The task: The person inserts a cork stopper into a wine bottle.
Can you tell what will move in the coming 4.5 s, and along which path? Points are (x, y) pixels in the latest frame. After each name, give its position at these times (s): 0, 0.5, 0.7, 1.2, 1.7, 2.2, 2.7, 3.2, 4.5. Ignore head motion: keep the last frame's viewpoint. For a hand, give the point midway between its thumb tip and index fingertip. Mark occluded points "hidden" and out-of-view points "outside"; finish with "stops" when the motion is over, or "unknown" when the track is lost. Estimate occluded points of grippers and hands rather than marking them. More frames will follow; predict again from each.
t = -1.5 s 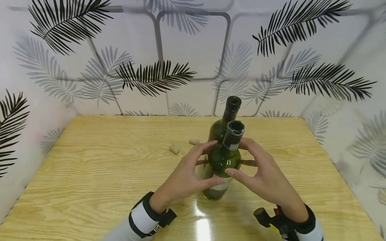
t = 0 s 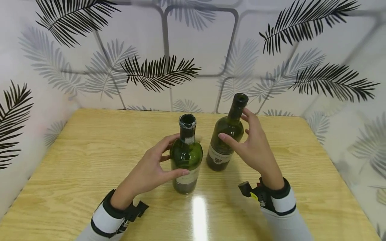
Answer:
green wine bottle with pale label: (186, 160) (187, 160) (187, 159) (188, 160) (188, 160) (189, 160) (179, 156) (174, 155) (196, 165)
dark wine bottle with crest label: (226, 137) (231, 134) (246, 128) (276, 116) (283, 115) stops
tan cork stopper: (198, 138) (198, 138) (198, 138) (198, 138) (198, 138) (198, 138) (198, 138) hidden (204, 121)
left hand: (188, 150) (190, 154) (190, 154) (192, 155) (190, 156) (189, 163) (181, 158) (177, 157) (195, 165)
right hand: (229, 120) (228, 123) (243, 118) (275, 113) (285, 107) (190, 146) (202, 128) (195, 137) (204, 124)

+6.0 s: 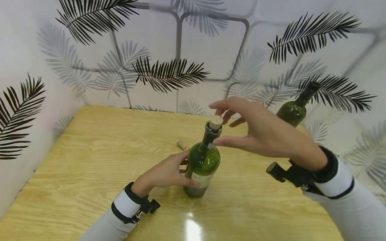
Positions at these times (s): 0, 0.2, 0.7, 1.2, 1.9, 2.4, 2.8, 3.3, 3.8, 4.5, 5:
green wine bottle with pale label: (203, 165) (198, 167) (204, 167) (210, 166) (219, 125) (196, 107) (188, 107) (193, 111) stops
dark wine bottle with crest label: (292, 114) (292, 114) (292, 114) (292, 114) (292, 114) (292, 114) (288, 121) (276, 123) (247, 134) (227, 155) (219, 169)
tan cork stopper: (216, 123) (216, 123) (220, 121) (220, 121) (226, 79) (193, 61) (185, 61) stops
tan cork stopper: (182, 145) (182, 145) (182, 145) (182, 145) (182, 145) (182, 145) (182, 145) (182, 148) (183, 150) (223, 149) (266, 145)
left hand: (202, 165) (201, 165) (204, 167) (205, 168) (210, 128) (189, 112) (181, 114) (186, 143) (185, 146) (223, 145) (259, 143)
right hand: (213, 127) (212, 141) (204, 153) (206, 152) (225, 132) (293, 113) (288, 106) (274, 111) (243, 122) (220, 140) (214, 156)

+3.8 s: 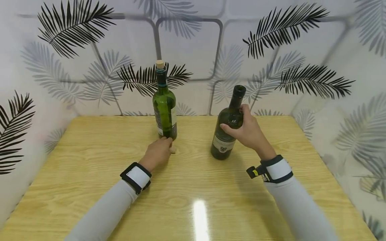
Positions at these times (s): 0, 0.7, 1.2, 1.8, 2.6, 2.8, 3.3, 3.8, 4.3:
dark wine bottle with crest label: (227, 129) (206, 149) (198, 163) (200, 160) (200, 159) stops
tan cork stopper: (173, 151) (193, 142) (228, 134) (207, 116) (206, 118) (206, 118) (208, 118) (209, 115) (208, 113)
left hand: (175, 147) (198, 140) (229, 134) (211, 113) (210, 119) (210, 119) (210, 116) (204, 120) (205, 121)
right hand: (227, 118) (203, 137) (197, 153) (195, 147) stops

